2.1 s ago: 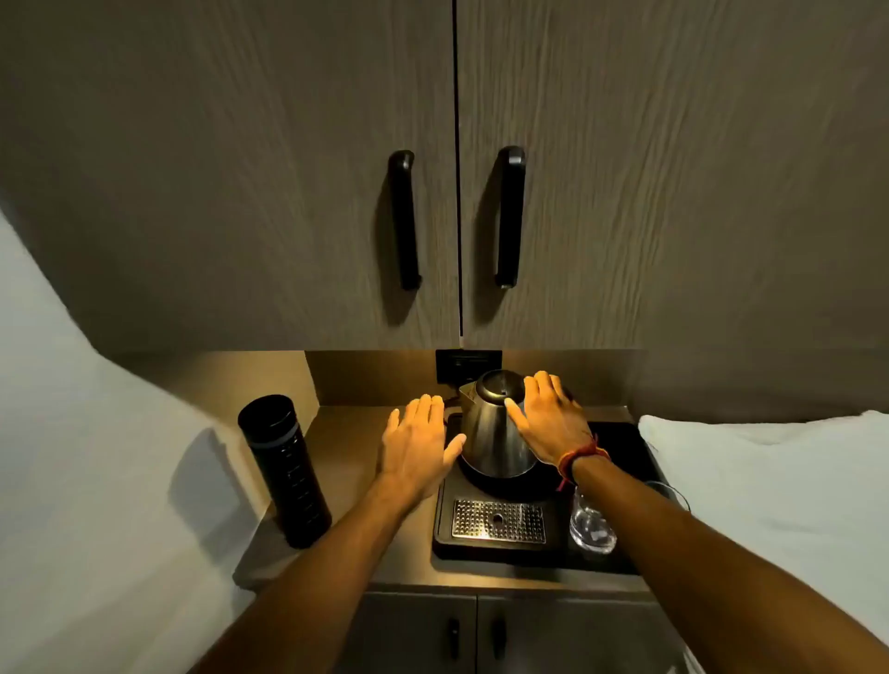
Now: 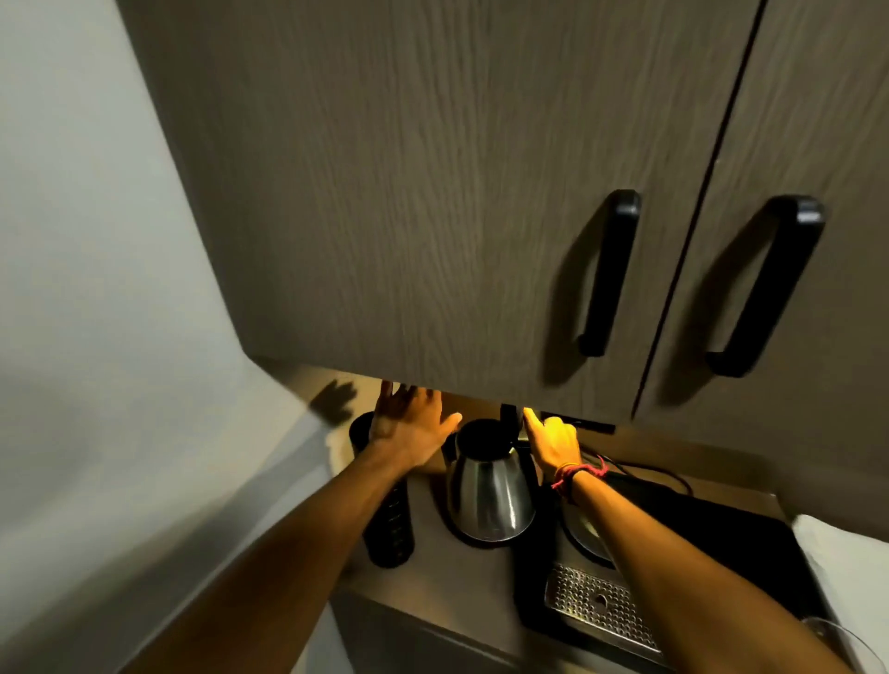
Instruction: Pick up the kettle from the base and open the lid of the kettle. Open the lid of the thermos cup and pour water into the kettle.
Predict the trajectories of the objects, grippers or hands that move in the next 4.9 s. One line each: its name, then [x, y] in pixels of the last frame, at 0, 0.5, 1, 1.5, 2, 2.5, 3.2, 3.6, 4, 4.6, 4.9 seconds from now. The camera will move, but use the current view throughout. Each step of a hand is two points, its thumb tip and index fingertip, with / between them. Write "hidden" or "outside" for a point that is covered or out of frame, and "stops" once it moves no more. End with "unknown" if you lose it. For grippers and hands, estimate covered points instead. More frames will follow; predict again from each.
stainless steel kettle: [489, 486] [455, 504] stops
black thermos cup: [386, 507] [382, 506] [383, 495] [383, 495] [383, 495] [383, 495] [387, 484] [381, 488] [368, 477] stops
round black thermos lid: [364, 431] [388, 436] [386, 423] [382, 406] [449, 584] stops
left hand: [449, 421]/[423, 384] [402, 461]/[397, 419] [407, 445]/[385, 401] [407, 405]/[362, 396] [461, 606]/[448, 544] [422, 457]/[368, 431] [426, 478]/[394, 439] [427, 484]/[397, 430] [419, 493]/[399, 437] [412, 495]/[396, 440] [411, 494]/[396, 439]
right hand: [526, 421]/[534, 442] [495, 435]/[504, 459] [493, 434]/[510, 407] [491, 433]/[510, 411] stops

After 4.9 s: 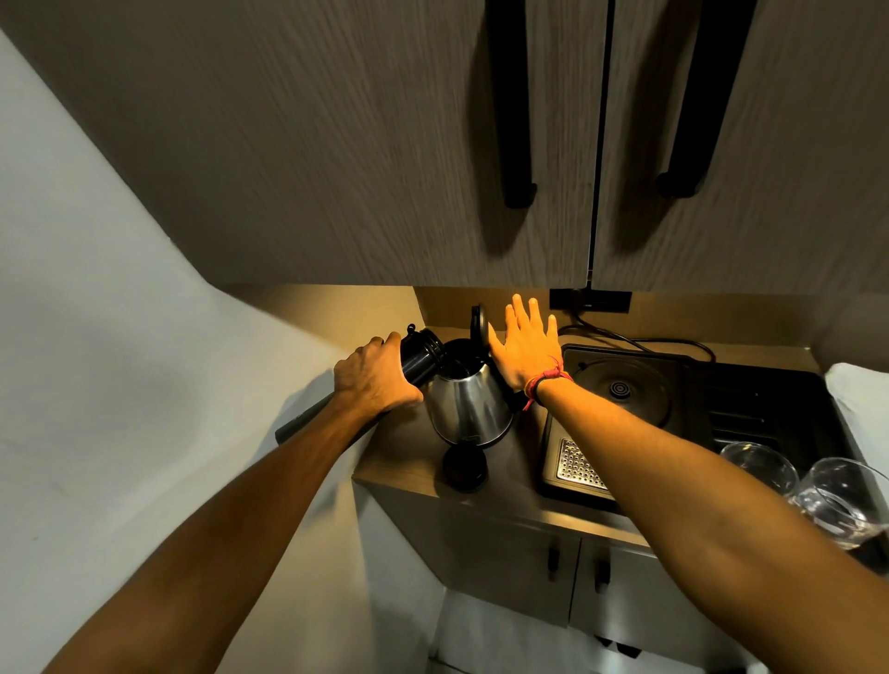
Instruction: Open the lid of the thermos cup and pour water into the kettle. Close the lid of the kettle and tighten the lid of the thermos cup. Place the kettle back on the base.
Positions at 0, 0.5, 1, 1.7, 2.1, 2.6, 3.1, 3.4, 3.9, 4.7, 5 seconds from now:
stainless steel kettle: [468, 396] [468, 396] [469, 397] [477, 394] [477, 394] [477, 394] [477, 394] [477, 394] [477, 394] [483, 400] [517, 370]
black thermos cup: [367, 388] [397, 393] [382, 408] [380, 407] [380, 407] [380, 407] [380, 407] [379, 409] [381, 405] [377, 399] [377, 399]
round black thermos lid: [464, 467] [464, 467] [464, 467] [464, 467] [464, 467] [449, 469] [406, 376] [350, 353] stops
left hand: [415, 396]/[394, 348] [438, 381]/[403, 345] [407, 398]/[364, 377] [462, 379]/[436, 341] [448, 415]/[430, 367] [413, 494]/[408, 453] [373, 452]/[352, 426] [373, 442]/[348, 414] [386, 434]/[370, 415] [497, 402]/[444, 343] [540, 375]/[488, 323]
right hand: [486, 326]/[513, 306] [486, 327]/[509, 306] [467, 331]/[471, 315] [457, 358]/[458, 332] [464, 417]/[460, 380] [451, 496]/[442, 454] [382, 396]/[390, 348] [337, 384]/[337, 340] [357, 382]/[364, 329] [528, 372]/[526, 361] [568, 346]/[566, 328]

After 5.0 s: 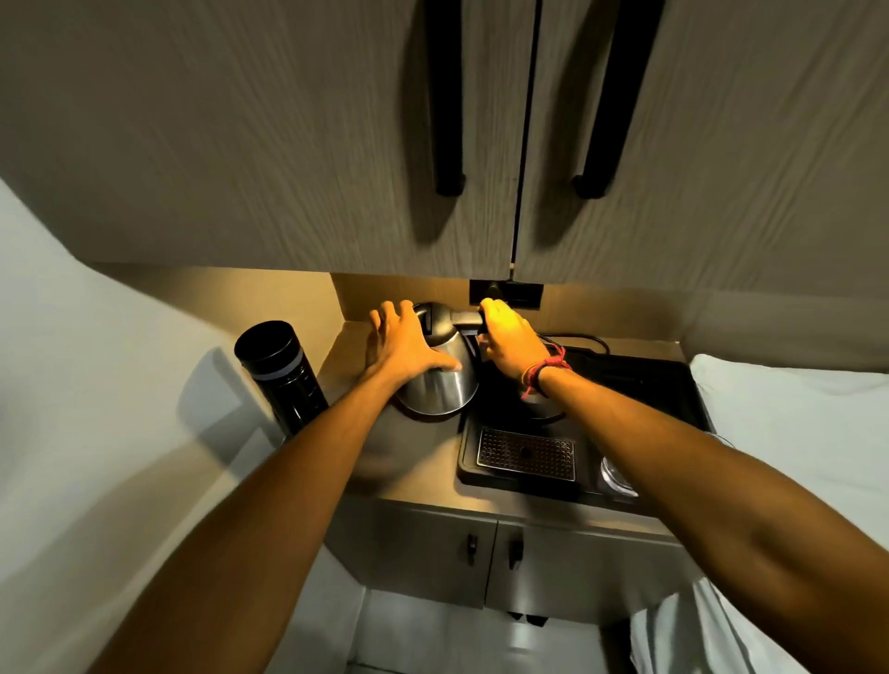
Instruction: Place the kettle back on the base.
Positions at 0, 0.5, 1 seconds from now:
stainless steel kettle: [438, 364] [525, 359] [533, 364]
left hand: [461, 367]/[411, 317] [565, 360]/[512, 310] [575, 363]/[519, 303]
right hand: [486, 339]/[485, 322] [594, 333]/[587, 317] [614, 345]/[621, 305]

